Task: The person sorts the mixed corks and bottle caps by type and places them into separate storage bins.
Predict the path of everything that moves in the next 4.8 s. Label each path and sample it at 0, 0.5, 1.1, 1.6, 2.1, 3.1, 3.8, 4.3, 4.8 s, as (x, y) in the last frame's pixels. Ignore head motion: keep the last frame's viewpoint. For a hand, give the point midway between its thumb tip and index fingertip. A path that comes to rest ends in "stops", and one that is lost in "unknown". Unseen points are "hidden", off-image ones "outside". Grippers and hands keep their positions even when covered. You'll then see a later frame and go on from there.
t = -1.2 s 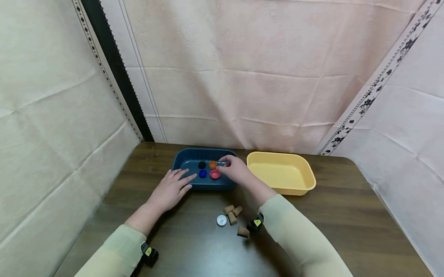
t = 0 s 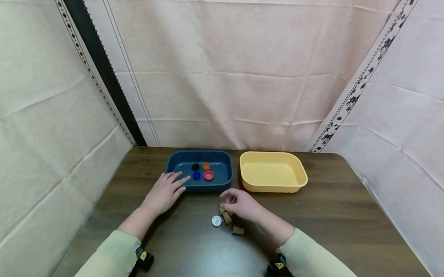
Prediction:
white bottle cap: (216, 221) (216, 221) (217, 221) (216, 221) (216, 214) (216, 184) (205, 174) (200, 179) (200, 181)
right hand: (219, 202) (215, 213) (214, 221) (214, 222) (213, 216) (213, 186) (202, 175) (198, 181) (199, 183)

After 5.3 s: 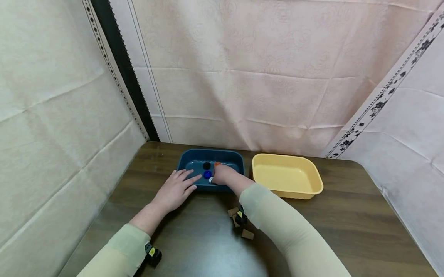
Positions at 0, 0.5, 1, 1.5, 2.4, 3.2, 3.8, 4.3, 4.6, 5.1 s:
brown cork: (247, 235) (247, 235) (247, 235) (247, 235) (247, 235) (247, 235) (249, 235) (253, 225) (257, 207) (264, 186)
right hand: (210, 180) (209, 178) (213, 169) (229, 183) (247, 224) (242, 236) (244, 236) (249, 225) (254, 208) (261, 187)

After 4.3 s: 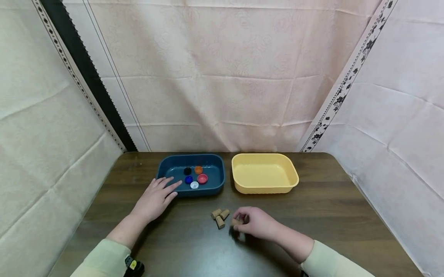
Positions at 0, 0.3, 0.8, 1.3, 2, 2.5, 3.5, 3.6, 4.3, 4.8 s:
brown cork: (237, 224) (239, 205) (244, 184) (246, 170) stops
right hand: (232, 224) (236, 206) (241, 185) (243, 170) (242, 170) (244, 171) (245, 170) (245, 169) (243, 166) (240, 181)

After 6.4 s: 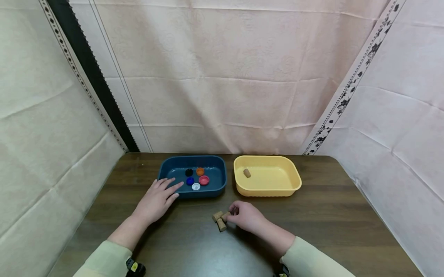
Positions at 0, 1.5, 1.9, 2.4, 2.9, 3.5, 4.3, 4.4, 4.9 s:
brown cork: (226, 216) (232, 212) (236, 204) (244, 188) (252, 175) (255, 170) stops
right hand: (225, 215) (229, 211) (233, 203) (242, 188) (249, 174) (253, 169) stops

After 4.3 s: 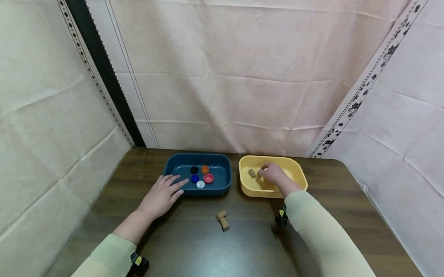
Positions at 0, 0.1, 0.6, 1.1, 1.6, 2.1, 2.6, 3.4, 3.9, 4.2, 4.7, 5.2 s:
brown cork: (221, 215) (221, 215) (221, 215) (221, 215) (221, 215) (221, 215) (221, 215) (221, 215) (222, 215) (222, 215) (221, 214) (226, 206)
right hand: (259, 171) (258, 171) (258, 170) (260, 167) (258, 166) (251, 188) (246, 203) (223, 213) (220, 214) (219, 215) (218, 215) (223, 206)

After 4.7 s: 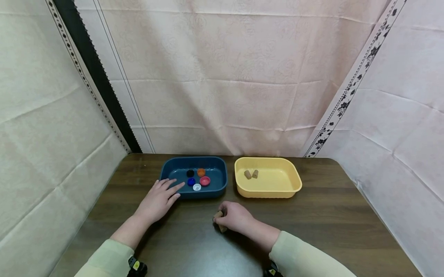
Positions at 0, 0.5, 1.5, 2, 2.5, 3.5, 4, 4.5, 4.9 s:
brown cork: (218, 215) (222, 207) (250, 179) (260, 172) (264, 171) stops
right hand: (215, 216) (220, 207) (246, 180) (258, 172) (262, 169) (261, 173) (263, 170) (263, 170) (258, 182)

